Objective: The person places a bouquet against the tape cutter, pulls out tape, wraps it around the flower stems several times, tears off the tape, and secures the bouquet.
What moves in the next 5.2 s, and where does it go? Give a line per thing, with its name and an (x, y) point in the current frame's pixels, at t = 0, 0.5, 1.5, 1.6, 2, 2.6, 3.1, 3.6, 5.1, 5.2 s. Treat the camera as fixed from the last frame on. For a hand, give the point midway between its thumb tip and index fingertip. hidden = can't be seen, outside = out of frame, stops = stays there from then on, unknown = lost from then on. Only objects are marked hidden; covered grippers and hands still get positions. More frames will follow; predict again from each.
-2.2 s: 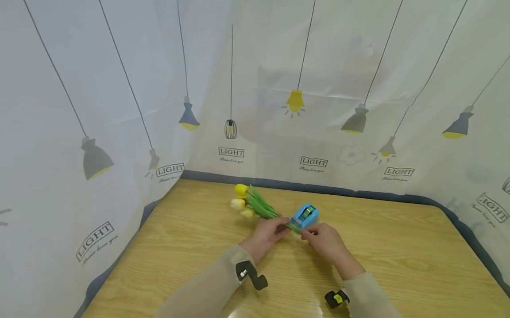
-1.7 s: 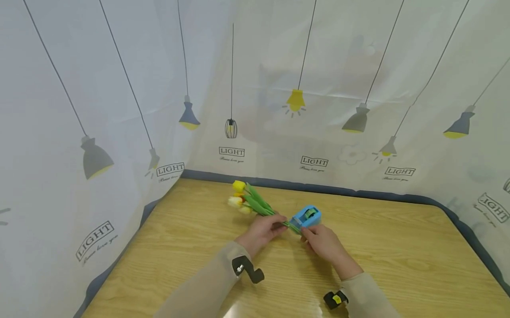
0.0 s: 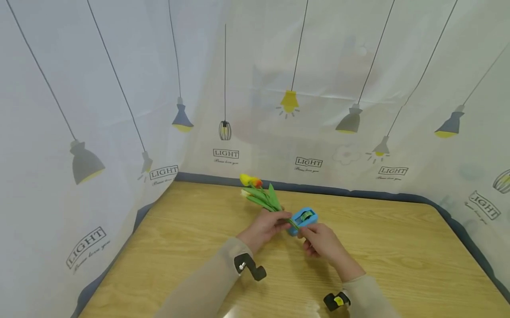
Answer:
tulip bouquet: (275, 208) (283, 202) (289, 200) (292, 198) (296, 193) stops
left hand: (287, 209) (292, 203) (296, 198) (298, 196) (301, 192) (304, 187) (303, 189) stops
right hand: (298, 230) (303, 226) (309, 223) (310, 222) (314, 218) (318, 213) (316, 214) stops

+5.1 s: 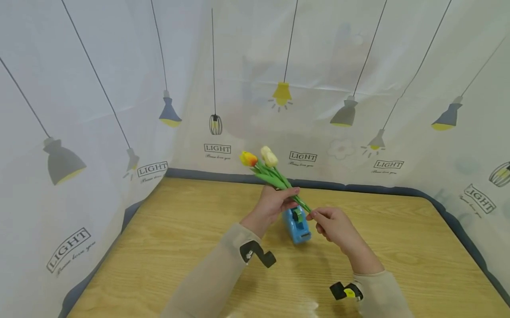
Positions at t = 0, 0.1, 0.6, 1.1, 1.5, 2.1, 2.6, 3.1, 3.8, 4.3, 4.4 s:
tulip bouquet: (288, 187) (288, 188) (288, 193) (286, 197) (281, 204) (275, 217) (274, 223) stops
left hand: (295, 187) (295, 187) (296, 192) (297, 195) (291, 204) (286, 219) (284, 223) stops
right hand: (307, 212) (307, 213) (308, 215) (310, 219) (307, 227) (300, 236) (297, 238) stops

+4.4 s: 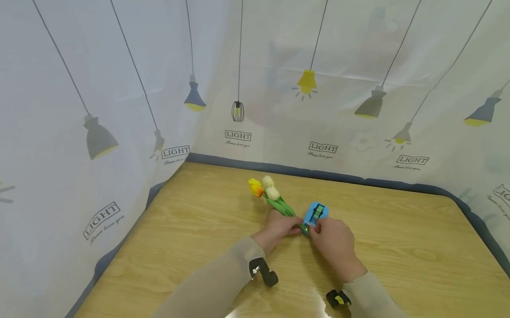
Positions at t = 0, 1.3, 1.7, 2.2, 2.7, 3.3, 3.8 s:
tulip bouquet: (290, 212) (298, 196) (303, 191) (306, 194) (307, 193) (287, 195) (268, 202)
left hand: (298, 215) (304, 192) (306, 188) (308, 190) (309, 191) (292, 191) (270, 199)
right hand: (313, 229) (311, 224) (306, 222) (310, 216) (308, 216) (327, 203) (341, 198)

